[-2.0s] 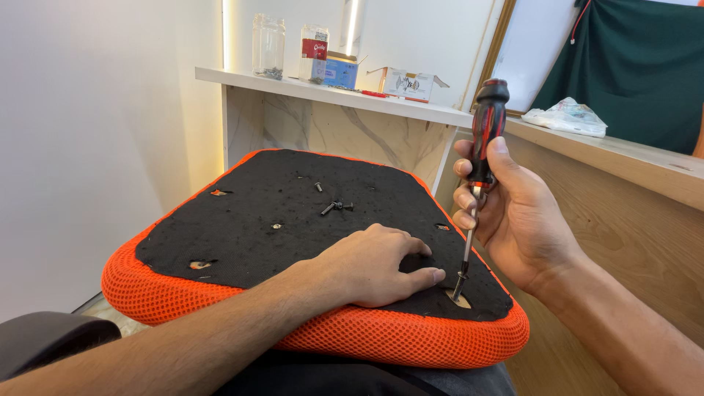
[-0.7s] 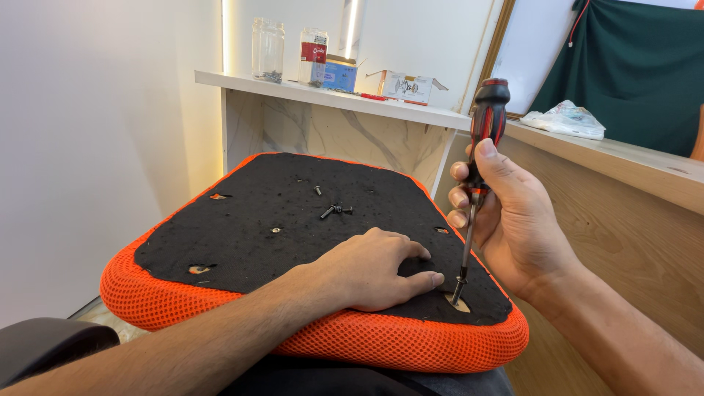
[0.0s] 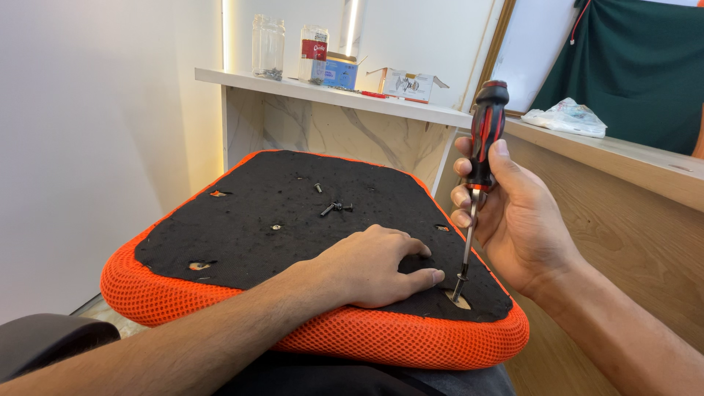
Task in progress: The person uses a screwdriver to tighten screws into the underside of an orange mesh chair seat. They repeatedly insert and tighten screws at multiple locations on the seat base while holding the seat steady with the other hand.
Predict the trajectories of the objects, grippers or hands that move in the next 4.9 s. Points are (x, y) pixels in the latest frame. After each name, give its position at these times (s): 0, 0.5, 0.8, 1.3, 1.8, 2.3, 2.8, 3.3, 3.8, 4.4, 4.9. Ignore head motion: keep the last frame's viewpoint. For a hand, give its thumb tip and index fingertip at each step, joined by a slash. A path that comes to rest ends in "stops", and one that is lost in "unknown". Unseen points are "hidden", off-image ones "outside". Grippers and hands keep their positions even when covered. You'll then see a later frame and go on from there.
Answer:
red and black screwdriver: (480, 183) (487, 182) (481, 184) (475, 181) (485, 183) (484, 184) (478, 185) (472, 185) (487, 186) (493, 189) (475, 190)
right hand: (502, 142)/(461, 151) (504, 139)/(477, 147) (508, 138)/(464, 150) (490, 143)/(462, 155) (501, 135)/(473, 154) (484, 149)/(462, 151) (500, 150)/(458, 148) (485, 146)/(454, 158) (507, 137)/(479, 150) (520, 139)/(475, 157) (508, 146)/(453, 155)

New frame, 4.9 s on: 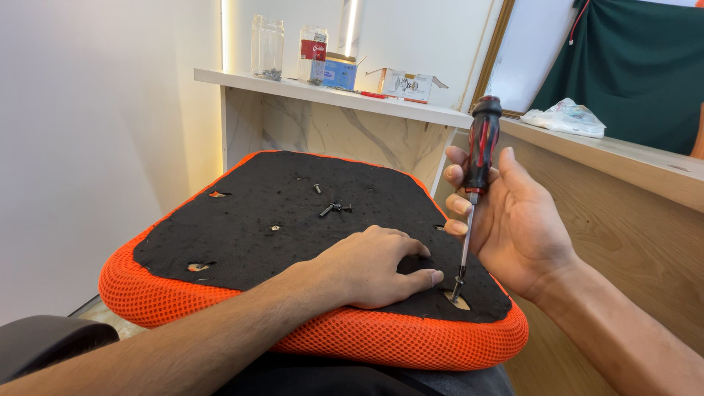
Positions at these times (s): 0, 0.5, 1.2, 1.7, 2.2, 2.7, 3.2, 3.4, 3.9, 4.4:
red and black screwdriver: (475, 190) (480, 189) (496, 190) (490, 188) (475, 189) (479, 186) (485, 186) (483, 190) stops
right hand: (508, 146)/(453, 155) (508, 149)/(466, 156) (503, 144)/(480, 156) (508, 141)/(478, 160) (509, 142)/(457, 157) (506, 144)/(463, 153) (504, 142)/(470, 151) (524, 140)/(463, 149) (514, 145)/(469, 151) (506, 143)/(461, 151)

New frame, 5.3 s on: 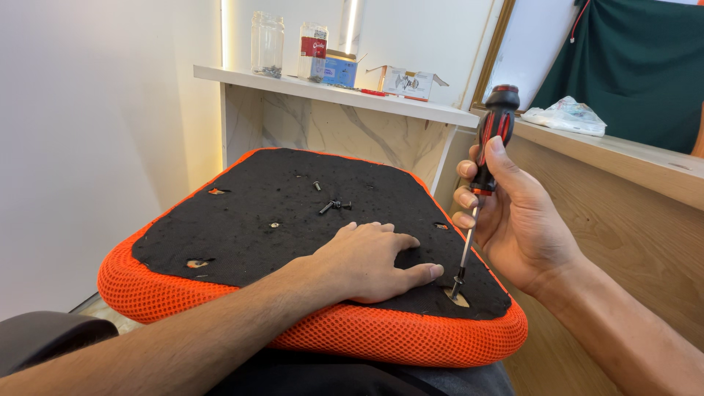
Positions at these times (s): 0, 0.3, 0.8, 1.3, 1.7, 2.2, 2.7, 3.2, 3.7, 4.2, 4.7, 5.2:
red and black screwdriver: (483, 185) (478, 185) (480, 187) (482, 187) (481, 192) (482, 193) (482, 194) (484, 200) (474, 201) stops
dark metal screw: (455, 289) (455, 290) (455, 290) (455, 291) (454, 291) (453, 292) (450, 291) (453, 300) (448, 307) (438, 308) stops
left hand: (435, 276)/(408, 248) (436, 276)/(408, 250) (437, 275)/(408, 250) (434, 276)/(407, 251) (433, 276)/(406, 252) (434, 276)/(406, 252) (432, 279)/(410, 255) (432, 311)/(440, 298) (432, 320)/(444, 287) (421, 320)/(437, 293) stops
right hand: (502, 134)/(471, 149) (504, 144)/(464, 153) (507, 142)/(462, 144) (509, 144)/(466, 145) (521, 140)/(462, 149) (519, 143)/(464, 155) (510, 139)/(462, 151) (506, 148)/(466, 156) (503, 140)/(454, 149) (505, 153)/(452, 157) (503, 158)/(455, 162) (497, 161)/(457, 159)

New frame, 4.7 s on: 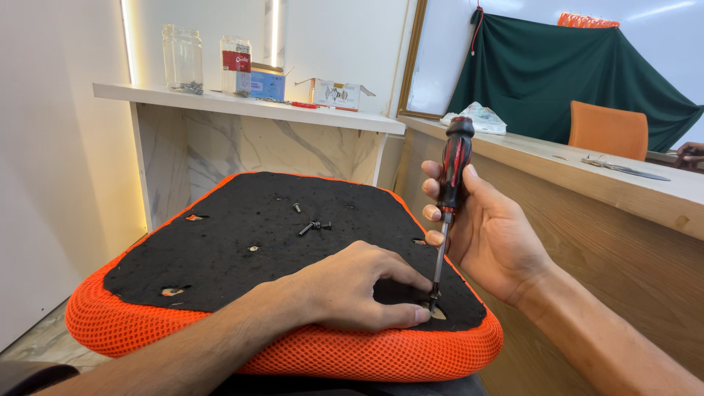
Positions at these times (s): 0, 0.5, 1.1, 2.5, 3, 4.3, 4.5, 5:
red and black screwdriver: (448, 206) (446, 205) (449, 200) (447, 198) (448, 199) (462, 200) (457, 199) (467, 202)
dark metal screw: (431, 306) (433, 306) (431, 298) (433, 282) hidden (436, 278) stops
left hand: (419, 320)/(424, 291) (423, 318)/(423, 290) (423, 313)/(417, 287) (445, 295)/(427, 292) (448, 298)/(420, 289) (444, 292)/(430, 284) stops
right hand: (473, 165)/(430, 171) (467, 168)/(431, 168) (472, 164)/(439, 165) (467, 161)/(431, 166) (471, 164)/(428, 165) (480, 164)/(449, 171) (481, 158)/(441, 164) (492, 155)/(443, 162)

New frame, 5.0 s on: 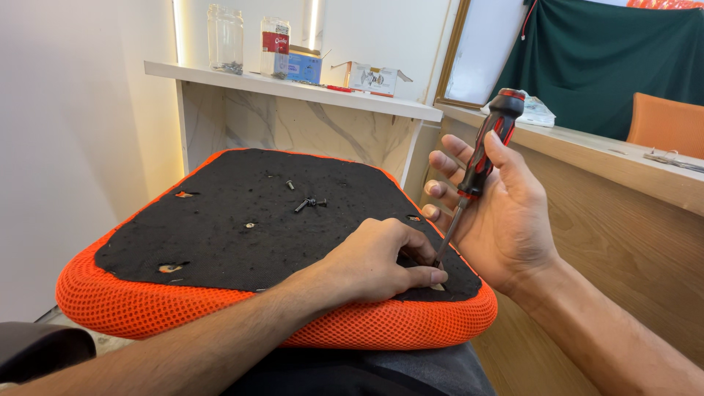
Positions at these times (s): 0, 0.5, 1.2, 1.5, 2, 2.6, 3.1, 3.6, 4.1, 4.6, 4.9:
red and black screwdriver: (471, 188) (466, 187) (459, 186) (472, 187) (470, 188) (469, 187) (472, 186) (461, 185) (463, 187) (473, 192) (451, 187)
left hand: (441, 282)/(432, 272) (442, 284)/(430, 276) (438, 281)/(428, 274) (438, 283)/(428, 276) (439, 284)/(429, 274) (438, 282)/(428, 269) (438, 283)/(429, 273) (432, 285)/(429, 274) (412, 272)/(427, 268) stops
right hand: (499, 137)/(449, 145) (467, 153)/(456, 159) (485, 142)/(444, 148) (469, 154)/(456, 159) (474, 153)/(457, 162) (450, 171)/(452, 158) (479, 155)/(459, 158) (470, 153)/(443, 161) (482, 149)/(444, 158) (487, 146)/(451, 155) (468, 152)/(437, 150)

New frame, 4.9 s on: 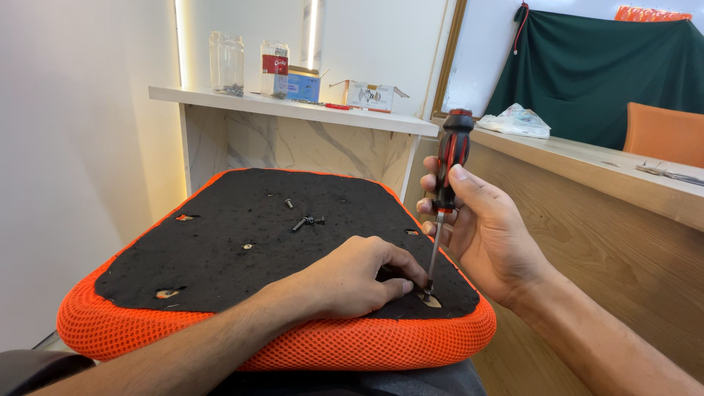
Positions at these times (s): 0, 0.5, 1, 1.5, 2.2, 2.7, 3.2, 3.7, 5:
left hand: (410, 289)/(423, 284) (408, 287)/(421, 283) (406, 289)/(423, 284) (408, 288)/(423, 285) (396, 287)/(421, 285) (393, 288)/(423, 287) (394, 288)/(424, 290) (389, 288)/(420, 287) (412, 288)/(412, 272)
right hand: (459, 168)/(429, 167) (435, 176)/(420, 183) (452, 166)/(433, 177) (461, 168)/(433, 180) (458, 171)/(418, 179) (448, 173)/(420, 180) (442, 175)/(423, 185) (452, 174)/(434, 181) (455, 170)/(420, 176)

